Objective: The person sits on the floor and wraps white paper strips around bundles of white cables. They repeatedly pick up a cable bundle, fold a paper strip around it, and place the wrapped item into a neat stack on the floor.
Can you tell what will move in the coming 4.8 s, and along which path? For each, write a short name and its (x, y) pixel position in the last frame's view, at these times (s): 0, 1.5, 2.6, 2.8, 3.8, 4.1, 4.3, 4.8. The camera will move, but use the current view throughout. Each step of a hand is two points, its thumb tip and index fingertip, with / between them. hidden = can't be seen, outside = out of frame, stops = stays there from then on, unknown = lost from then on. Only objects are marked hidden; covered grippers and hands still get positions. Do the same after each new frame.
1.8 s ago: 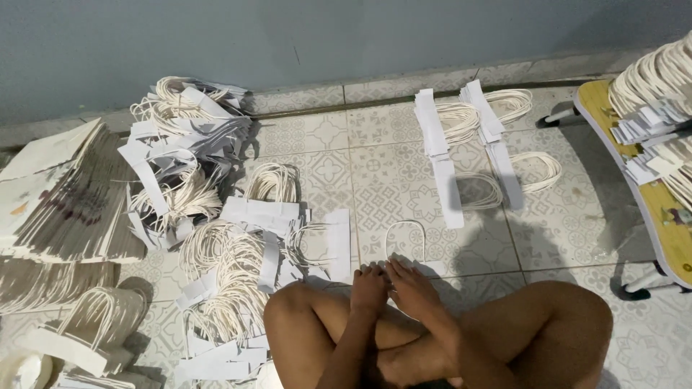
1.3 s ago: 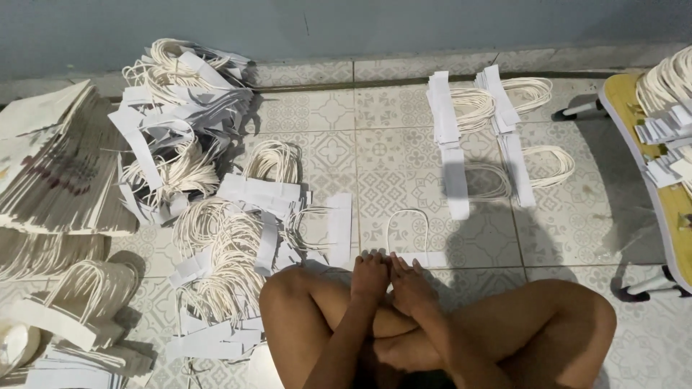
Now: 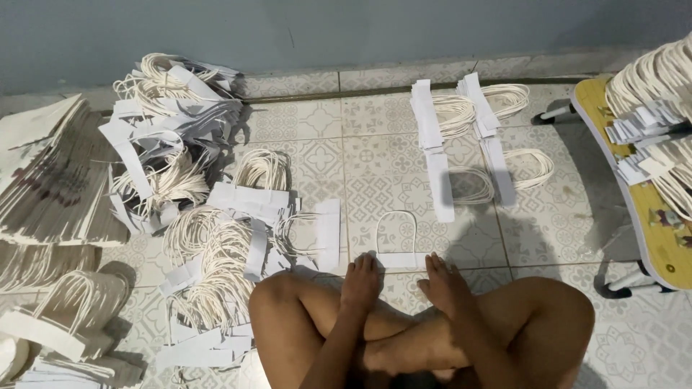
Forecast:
left hand: (375, 281)/(373, 261) (392, 282)/(389, 259) (389, 283)/(390, 257) (390, 281)/(389, 256) (398, 286)/(393, 257) stops
right hand: (420, 282)/(429, 256) (392, 272)/(405, 240) (393, 246)/(403, 213) (397, 250)/(403, 217) (398, 276)/(405, 244) (394, 269)/(406, 234) (393, 260)/(406, 229) (394, 249)/(405, 216)

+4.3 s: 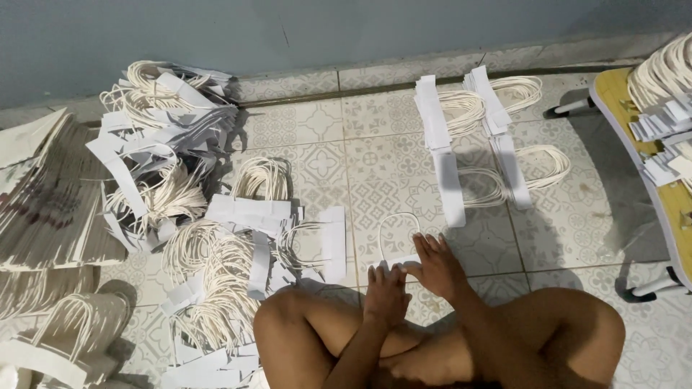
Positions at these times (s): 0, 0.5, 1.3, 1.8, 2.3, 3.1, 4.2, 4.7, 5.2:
left hand: (410, 295)/(403, 267) (409, 296)/(403, 266) (408, 296)/(403, 266) (410, 295)/(404, 267) (410, 299)/(404, 271) (409, 293)/(404, 265) (393, 285)/(404, 266) (375, 278)/(378, 258) (388, 259)/(384, 269)
right hand: (403, 270)/(415, 236) (404, 258)/(413, 222) (409, 265)/(413, 226) (419, 289)/(422, 253) (410, 280)/(417, 246) (411, 253)/(418, 217) (434, 273)/(429, 254) (435, 268)/(430, 256) (438, 269)/(435, 261)

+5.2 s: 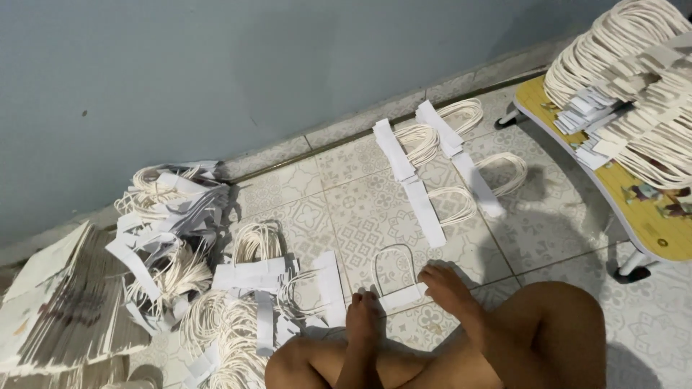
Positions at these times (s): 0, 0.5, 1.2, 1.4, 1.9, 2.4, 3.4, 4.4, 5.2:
white cord handle with paper strip: (401, 295) (391, 251) (430, 218) (430, 223) (430, 215) stops
white cord handle with paper strip: (330, 287) (330, 287) (330, 287) (330, 287) (330, 287) (331, 278) (338, 284) (397, 302) (391, 300)
left hand: (374, 291)/(375, 302) (364, 228)/(373, 225) (431, 198)/(432, 184) (427, 204)/(429, 189) (428, 207)/(429, 189) (340, 292)/(329, 287) (344, 310)/(331, 307) (373, 320)/(377, 303) (370, 318)/(376, 306)
right hand: (428, 291)/(422, 284) (420, 264)/(422, 258) (436, 229)/(442, 227) (438, 230)/(443, 230) (437, 224)/(442, 224) (376, 265)/(374, 263) (341, 279)/(331, 285) (397, 312)/(394, 298) (395, 308)/(394, 293)

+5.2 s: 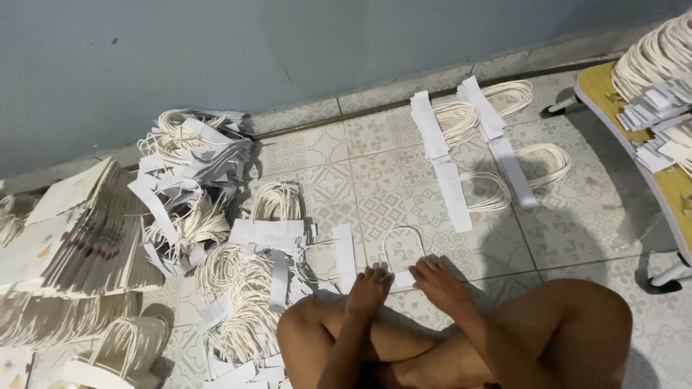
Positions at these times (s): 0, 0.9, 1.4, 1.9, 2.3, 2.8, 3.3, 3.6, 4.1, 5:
left hand: (382, 290)/(389, 279) (376, 295)/(380, 294) (377, 293)/(384, 284) (372, 292)/(378, 293) stops
right hand: (410, 284)/(411, 269) (425, 284)/(408, 268) (388, 306)/(386, 280) (408, 307)/(405, 273) (420, 302)/(428, 268) (423, 303)/(432, 267) (423, 303)/(431, 266) (415, 302)/(418, 266) (387, 307)/(385, 275) (401, 307)/(399, 276)

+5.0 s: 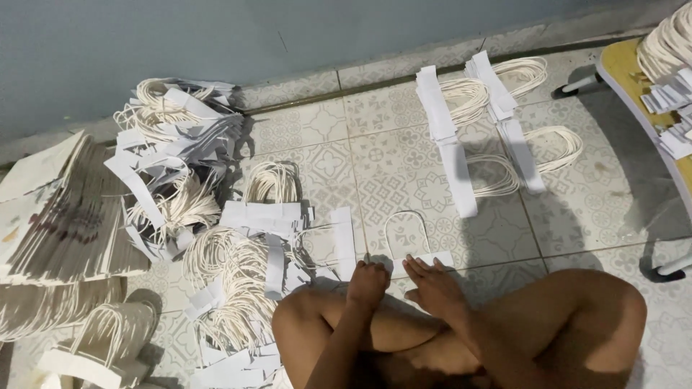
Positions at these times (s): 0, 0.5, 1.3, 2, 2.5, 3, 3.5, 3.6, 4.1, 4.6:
left hand: (376, 278)/(380, 281) (382, 284)/(379, 283) (378, 278)/(380, 285) (379, 277)/(382, 276) (383, 287)/(384, 269) (375, 278)/(379, 281) (383, 280)/(382, 282) (382, 280)/(382, 282) (387, 282)/(398, 265) (423, 292)/(419, 261)
right hand: (407, 295)/(404, 263) (430, 292)/(432, 256) (432, 292)/(437, 257) (385, 298)/(386, 260) (383, 297)/(382, 269) (413, 294)/(418, 260) (428, 292)/(433, 256) stops

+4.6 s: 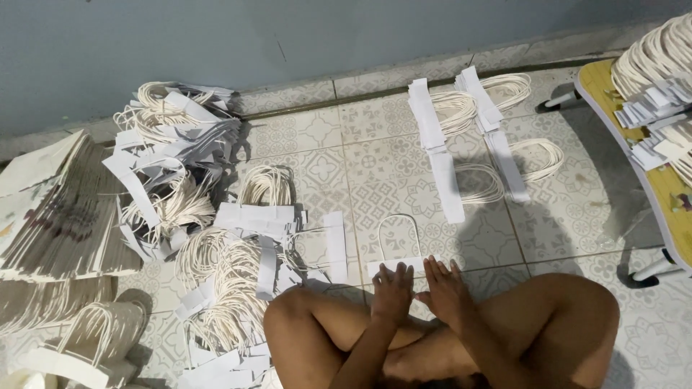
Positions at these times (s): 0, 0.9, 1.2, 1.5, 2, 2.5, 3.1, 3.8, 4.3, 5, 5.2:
left hand: (412, 295)/(409, 265) (425, 310)/(415, 269) (425, 317)/(417, 268) (420, 308)/(416, 267) (420, 307)/(415, 267) (421, 300)/(416, 266) (422, 306)/(416, 271) (424, 303)/(416, 267) (423, 316)/(416, 266) (422, 304)/(415, 267) (423, 301)/(415, 267)
right hand: (415, 296)/(425, 260) (428, 310)/(415, 253) (434, 306)/(414, 247) (430, 295)/(412, 237) (425, 282)/(407, 226) (428, 291)/(417, 249) (424, 304)/(416, 261) (427, 307)/(415, 246) (423, 288)/(409, 226) (427, 279)/(407, 227) (428, 290)/(412, 238)

